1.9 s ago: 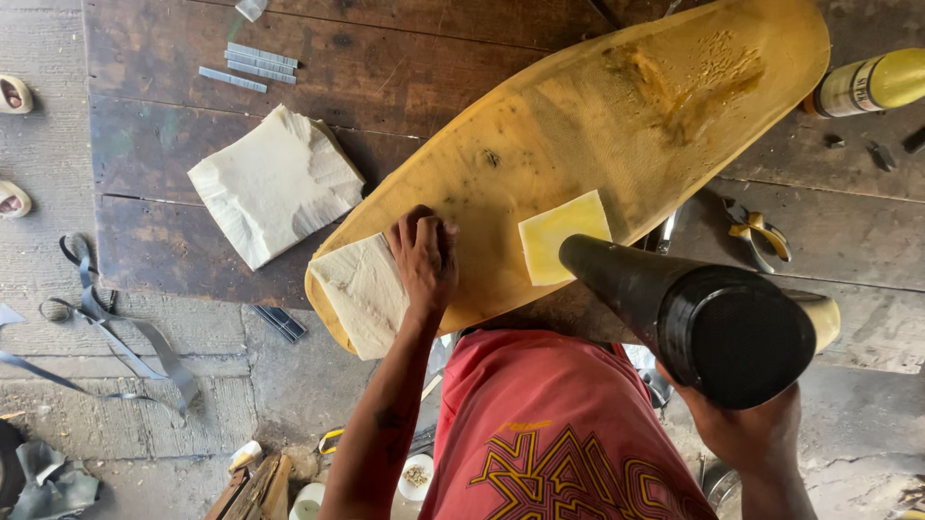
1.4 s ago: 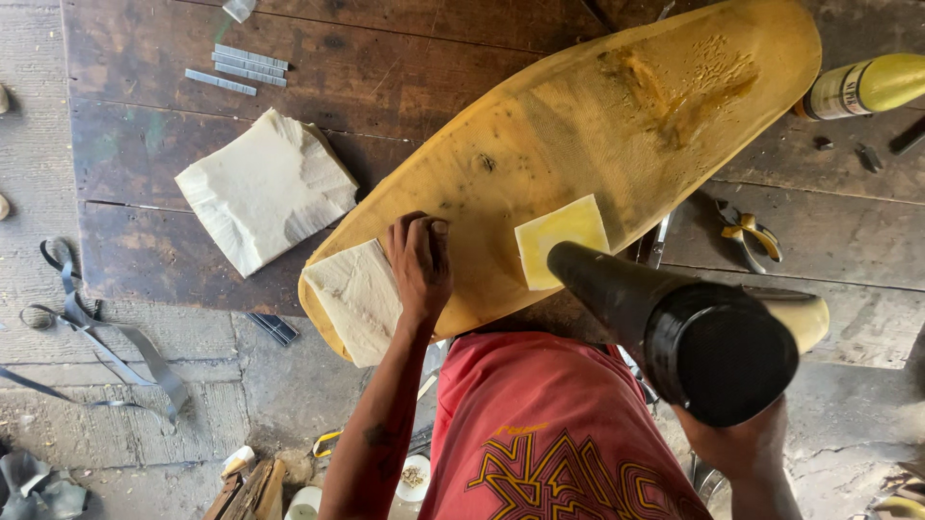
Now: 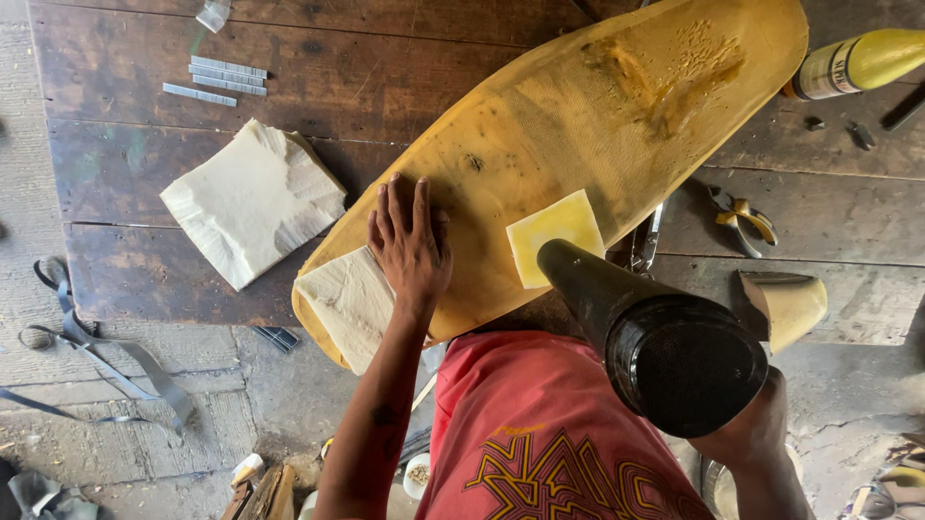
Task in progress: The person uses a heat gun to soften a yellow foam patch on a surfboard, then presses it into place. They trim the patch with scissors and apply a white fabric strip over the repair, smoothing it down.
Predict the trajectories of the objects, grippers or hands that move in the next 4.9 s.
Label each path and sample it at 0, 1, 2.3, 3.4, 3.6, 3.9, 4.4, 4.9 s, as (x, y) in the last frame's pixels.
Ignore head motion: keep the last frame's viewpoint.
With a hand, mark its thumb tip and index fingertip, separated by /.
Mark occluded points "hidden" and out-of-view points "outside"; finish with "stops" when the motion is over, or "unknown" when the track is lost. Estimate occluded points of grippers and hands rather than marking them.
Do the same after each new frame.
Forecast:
black heat gun: (658, 341) (662, 338) (657, 286) (677, 282) (682, 283) (681, 286) stops
left hand: (437, 213)/(421, 181) (444, 215)/(421, 181) (436, 214)/(421, 185) (435, 216)/(422, 226) (429, 215)/(420, 217) (433, 220)/(425, 209) (431, 216)/(427, 211) (436, 217)/(414, 198)
right hand: (660, 393)/(689, 364) (662, 396)/(695, 346) (641, 343)/(658, 311) (663, 333)/(683, 294) (664, 336)/(687, 295) (663, 338)/(681, 301) (658, 341)/(675, 309) (660, 346)/(674, 311)

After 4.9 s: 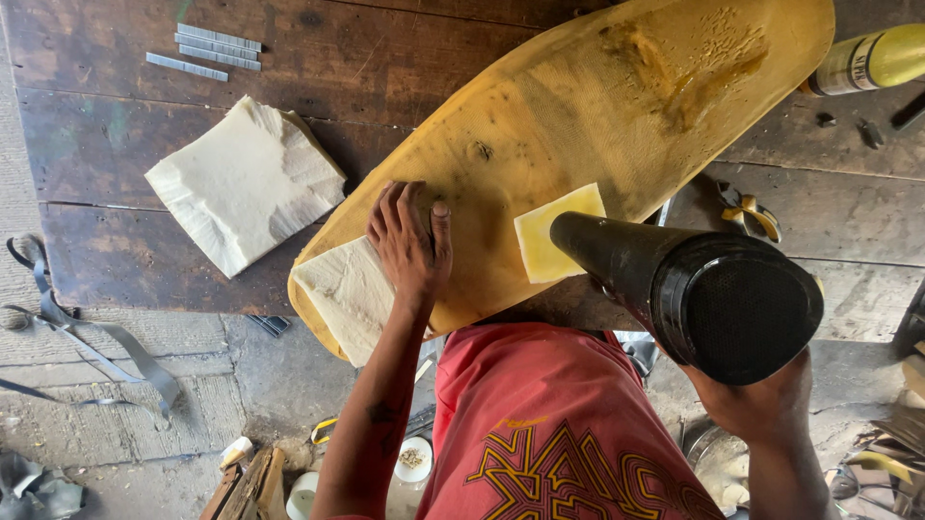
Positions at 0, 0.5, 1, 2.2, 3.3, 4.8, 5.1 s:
black heat gun: (699, 295) (670, 297) (713, 326) (663, 299) (718, 334) (727, 344) (728, 336)
left hand: (441, 204)/(417, 182) (412, 196)/(410, 181) (428, 197)/(418, 180) (425, 192)/(422, 190) (442, 202)/(430, 201) (433, 199)/(422, 174) (424, 180)/(425, 173)
right hand: (668, 349)/(687, 316) (666, 353)/(681, 319) (705, 378)/(722, 334) (655, 351)/(677, 309) (716, 380)/(739, 335) (719, 394)/(769, 342) (716, 395)/(768, 338)

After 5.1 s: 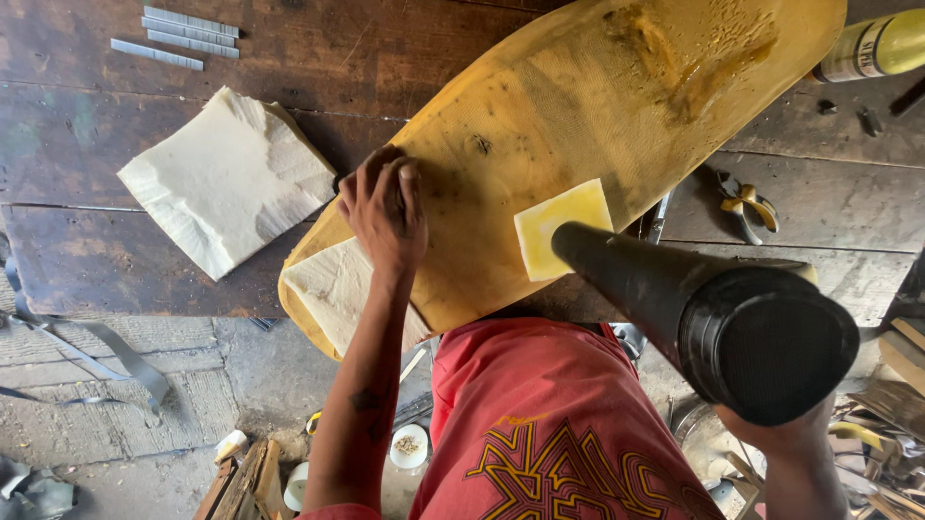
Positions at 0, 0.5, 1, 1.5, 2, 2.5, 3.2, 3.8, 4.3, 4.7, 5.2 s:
black heat gun: (723, 324) (720, 334) (705, 335) (698, 343) (705, 346) (714, 316) (722, 341) (711, 360) (699, 339) (716, 314) (688, 287)
large yellow board-shaped foam seat: (561, 147) (561, 147) (561, 147) (569, 156) (563, 148) (544, 155) (543, 141) (553, 146) (542, 143) stops
left hand: (410, 167)/(410, 159) (362, 154)/(355, 134) (582, 128)/(576, 19) (578, 129)/(576, 19) (586, 102)/(578, 28) (452, 124)/(446, 83) (410, 121)/(415, 98) (398, 104)/(407, 118) (385, 103)/(394, 114) (371, 101)/(382, 111) (391, 109)/(396, 125)
right hand: (709, 381)/(763, 326) (713, 382)/(780, 323) (714, 387)/(781, 338) (715, 385)/(770, 336) (729, 383)/(775, 331) (710, 360)/(742, 307) (669, 360)/(699, 315) (672, 378)/(698, 336) (712, 382)/(735, 341) (725, 381)/(745, 340) (697, 341)/(707, 303)

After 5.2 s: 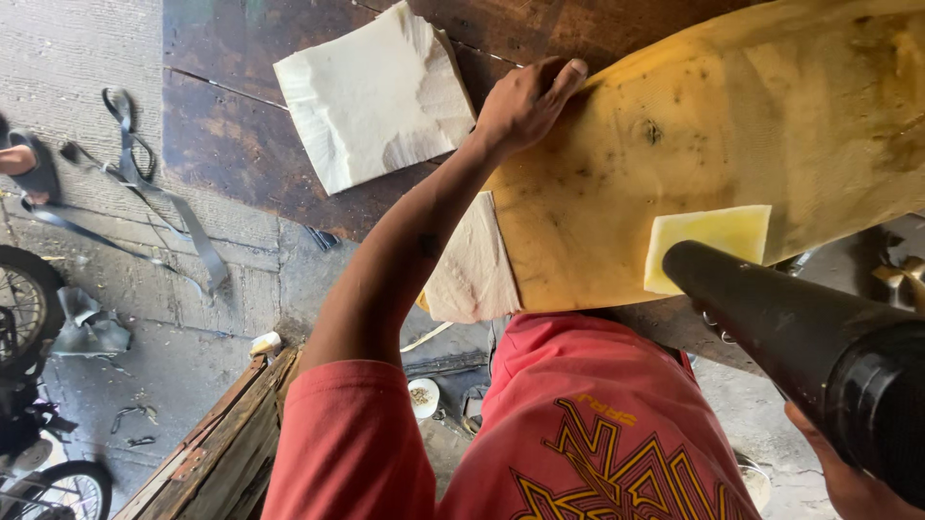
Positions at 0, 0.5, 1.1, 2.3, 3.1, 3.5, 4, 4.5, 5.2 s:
black heat gun: (824, 354) (839, 361) (827, 341) (827, 316) (888, 376) (847, 376) (904, 399) outside outside
left hand: (583, 63)/(567, 82) (573, 55)/(559, 71) (369, 231)/(362, 219) (410, 272)/(414, 252) (577, 213)/(582, 177) (664, 252)/(666, 182) (674, 229)/(674, 165) (630, 180)/(630, 143) (628, 181)/(629, 143)
right hand: (813, 412)/(839, 377) (816, 416)/(836, 382) (822, 402)/(835, 370) (815, 387)/(817, 366) (795, 411)/(867, 386) (800, 427)/(866, 398) (814, 426)/(885, 409) outside outside

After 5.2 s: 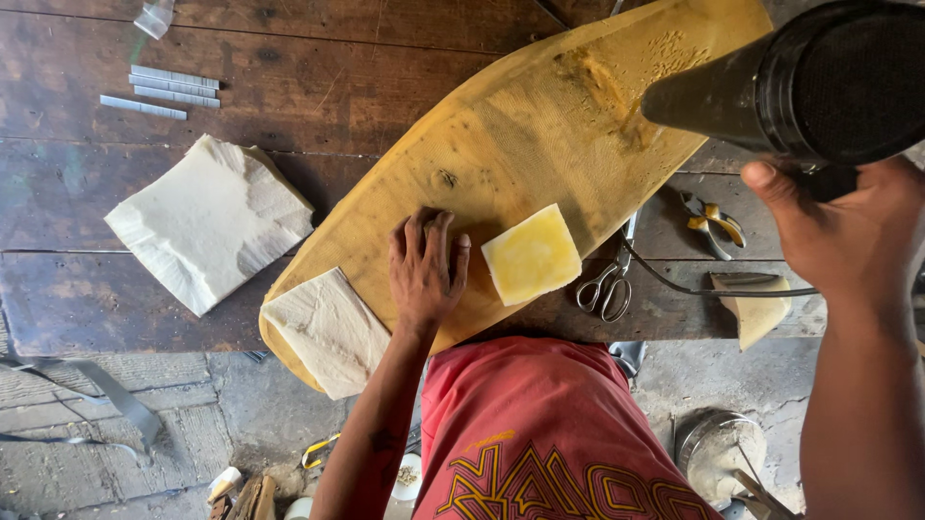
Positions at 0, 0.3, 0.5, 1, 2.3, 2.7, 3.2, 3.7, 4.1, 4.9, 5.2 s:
black heat gun: (802, 90) (805, 62) (813, 56) (826, 51) (812, 60) (792, 63) (777, 70) (767, 76) (761, 80) (752, 86) (735, 83)
left hand: (462, 239)/(446, 211) (461, 238)/(445, 211) (459, 237)/(446, 213) (446, 234)/(446, 211) stops
right hand: (749, 169)/(770, 177) (772, 141)/(791, 153) (783, 128)/(800, 146) (804, 117)/(818, 133) (780, 127)/(802, 141) (763, 131)/(788, 152) (743, 141)/(770, 158) (731, 145)/(757, 165) (725, 157)/(759, 172) (711, 164)/(742, 170) (703, 162)/(727, 154)

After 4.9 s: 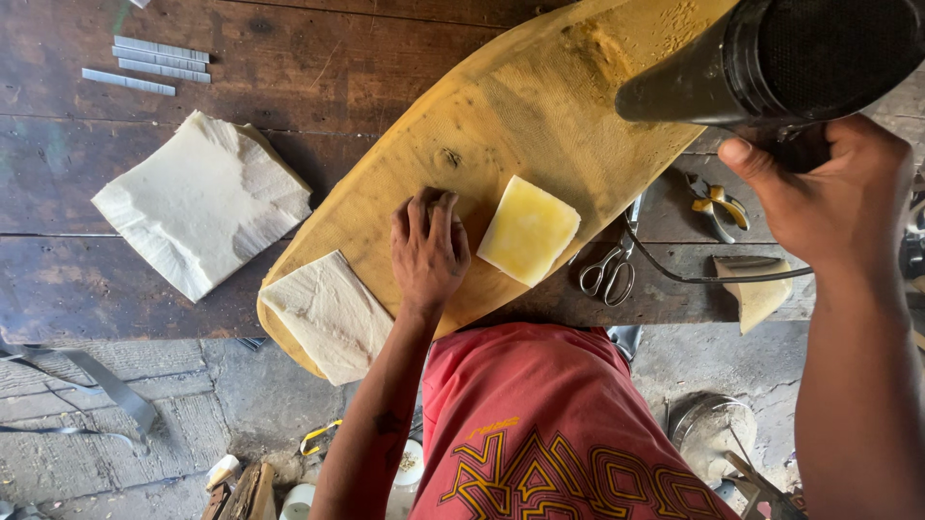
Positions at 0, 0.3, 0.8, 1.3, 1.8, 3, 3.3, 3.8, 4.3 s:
black heat gun: (778, 65) (762, 61) (769, 60) (781, 63) (762, 52) (710, 28) (725, 42) (752, 62) (781, 61)
right hand: (731, 147)/(760, 154) (724, 144)/(747, 137) (731, 131)/(756, 143) (743, 135)/(767, 152) (729, 124)/(750, 127) (702, 94)/(729, 99) (708, 109)/(735, 120) (716, 126)/(746, 142) (748, 130)/(766, 144)

